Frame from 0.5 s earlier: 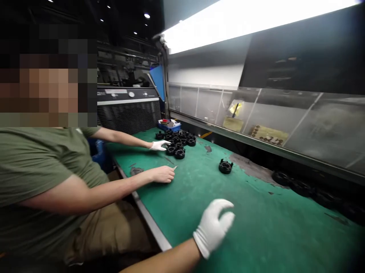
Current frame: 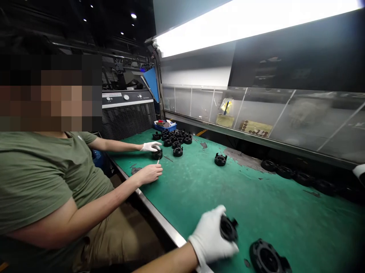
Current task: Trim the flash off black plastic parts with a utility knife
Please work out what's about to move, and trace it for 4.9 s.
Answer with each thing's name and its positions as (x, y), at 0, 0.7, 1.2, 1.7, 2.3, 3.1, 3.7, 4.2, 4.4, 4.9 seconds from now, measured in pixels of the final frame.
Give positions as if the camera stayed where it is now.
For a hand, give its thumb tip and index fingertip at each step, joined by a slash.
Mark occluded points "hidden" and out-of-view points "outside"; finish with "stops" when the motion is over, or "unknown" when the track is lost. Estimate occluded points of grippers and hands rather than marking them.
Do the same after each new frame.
black round plastic part with prongs: (229, 228) (274, 251) outside outside outside (249, 255) (240, 243) (241, 245) (241, 245) (240, 250)
slim utility knife: hidden outside outside outside outside (269, 263) (276, 262) (262, 236) (292, 227) outside
left hand: (235, 240)/(225, 202) outside/(271, 225) outside/(275, 262) outside/(264, 252) outside/(266, 253) outside/(247, 232) (243, 262)/(229, 211) (251, 263)/(236, 223) (250, 263)/(238, 221) outside/(239, 225)

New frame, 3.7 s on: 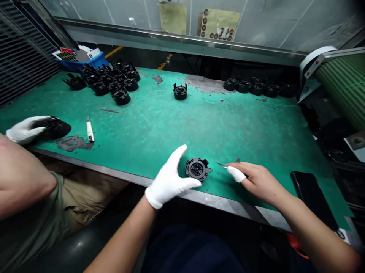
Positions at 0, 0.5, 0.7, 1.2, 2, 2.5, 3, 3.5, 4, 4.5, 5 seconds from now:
black round plastic part with prongs: (197, 169) (199, 168) (199, 169) (197, 174) (197, 173) (198, 174) (200, 178) stops
slim utility knife: (225, 166) (216, 153) (238, 137) (216, 179) (208, 178) (219, 177) (216, 184) (210, 182) stops
left hand: (199, 182)/(185, 147) (207, 176)/(194, 153) (206, 177)/(196, 152) (210, 192)/(196, 155) (212, 187)/(198, 157) (212, 187)/(200, 158) (214, 200)/(198, 157) (215, 190)/(202, 157) (216, 190)/(199, 156) stops
right hand: (235, 173)/(225, 168) (234, 154)/(226, 151) (244, 146)/(237, 140) (231, 187)/(218, 176) (226, 191)/(214, 177) (228, 192)/(220, 179) (229, 193)/(218, 183) (224, 189)/(213, 181) (223, 186)/(215, 179) (228, 186)/(218, 175) (225, 189)/(216, 181)

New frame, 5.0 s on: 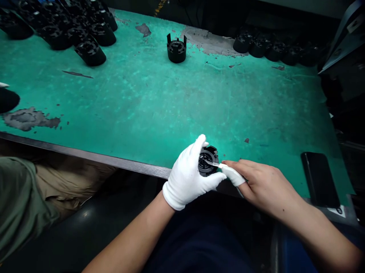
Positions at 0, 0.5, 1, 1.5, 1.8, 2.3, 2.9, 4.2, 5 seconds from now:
black round plastic part with prongs: (208, 161) (207, 160) (208, 160) (207, 160) (208, 161) (207, 161) (209, 161) (214, 165) (215, 164)
slim utility knife: (218, 165) (219, 166) (219, 167) (221, 163) (231, 158) (232, 160) (222, 153) (227, 145) (230, 174)
left hand: (227, 178)/(205, 136) (227, 177)/(205, 136) (227, 177)/(206, 137) (227, 178)/(207, 138) (227, 180)/(212, 151) (224, 174)/(202, 141) (221, 171)/(206, 142) (228, 205)/(205, 168) (233, 184)/(213, 147)
right hand: (234, 174)/(222, 164) (232, 179)/(224, 177) (234, 180)/(222, 175) (245, 178)/(231, 173) (247, 172)/(237, 170) (247, 169)/(233, 159) (242, 154)/(225, 150) (236, 165)/(224, 151) (251, 187)/(232, 175)

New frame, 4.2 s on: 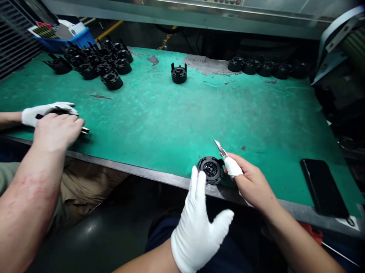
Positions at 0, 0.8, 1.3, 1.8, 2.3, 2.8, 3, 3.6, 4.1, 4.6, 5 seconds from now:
slim utility knife: (223, 152) (227, 180) (225, 179) (235, 167) (231, 175) (231, 179) (233, 173) (226, 167) (233, 181) (232, 174) (234, 176)
left hand: (224, 208)/(201, 172) (228, 187)/(209, 154) (228, 185)/(208, 155) (226, 197)/(206, 161) (230, 184)/(215, 152) (231, 183)/(212, 154) (229, 181)/(212, 155) (229, 177)/(215, 156) (234, 181)/(214, 159) (234, 179)/(214, 162) (227, 187)/(218, 155)
right hand: (231, 170)/(221, 158) (247, 192)/(229, 180) (237, 195)/(221, 183) (247, 178)/(232, 165) (249, 191)/(232, 175) (246, 195)/(231, 180) (245, 184)/(233, 173) (240, 176)/(231, 164) (245, 190)/(236, 178) (248, 189)/(238, 176) (251, 185)/(239, 177)

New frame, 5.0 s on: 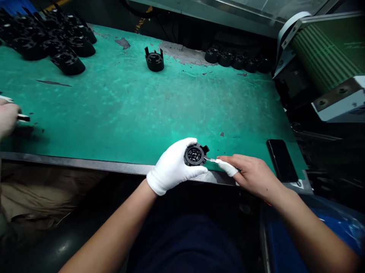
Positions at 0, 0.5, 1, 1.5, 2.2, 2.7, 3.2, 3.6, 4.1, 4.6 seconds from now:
black round plastic part with prongs: (195, 155) (194, 154) (198, 158) (199, 158) (198, 158) (198, 159) (199, 159) (183, 146) (195, 155) (196, 154)
slim utility knife: (214, 160) (210, 155) (214, 171) (214, 174) (211, 168) (210, 168) (210, 171) (228, 159) (210, 159) (208, 153)
left hand: (207, 171)/(198, 141) (205, 171)/(199, 141) (215, 174)/(200, 146) (215, 176)/(200, 146) (217, 174)/(202, 149) (216, 174)/(201, 148) (216, 176)/(202, 148) (190, 153)/(176, 124) (200, 166)/(196, 135) (201, 164)/(197, 136)
right hand: (229, 166)/(218, 161) (228, 158)/(213, 153) (228, 181)/(213, 169) (228, 181)/(211, 172) (226, 178)/(211, 168) (224, 177)/(209, 169) (228, 179)/(209, 171) (244, 172)/(226, 160) (226, 161)/(211, 155) (221, 159)/(211, 151)

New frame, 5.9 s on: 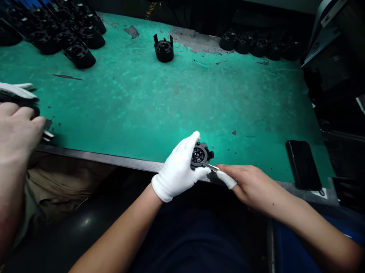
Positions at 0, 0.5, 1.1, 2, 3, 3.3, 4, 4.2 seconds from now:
black round plastic part with prongs: (200, 156) (200, 155) (196, 156) (194, 160) (185, 152) (185, 152) (183, 151) (196, 185)
slim utility knife: (214, 168) (213, 166) (219, 161) (200, 221) (205, 158) (216, 140) (227, 156) (220, 192)
left hand: (210, 169)/(200, 134) (208, 173)/(205, 135) (210, 171)/(196, 139) (209, 171)/(189, 149) (199, 162)/(179, 135) (197, 161)/(180, 134) (196, 157)/(180, 132) (190, 166)/(196, 149)
right hand: (233, 180)/(213, 168) (233, 177)/(212, 167) (224, 173)/(215, 176) (198, 196)/(191, 204) (217, 162)/(206, 155) (226, 148)/(216, 140) (216, 164)/(210, 146) (201, 204)/(199, 172)

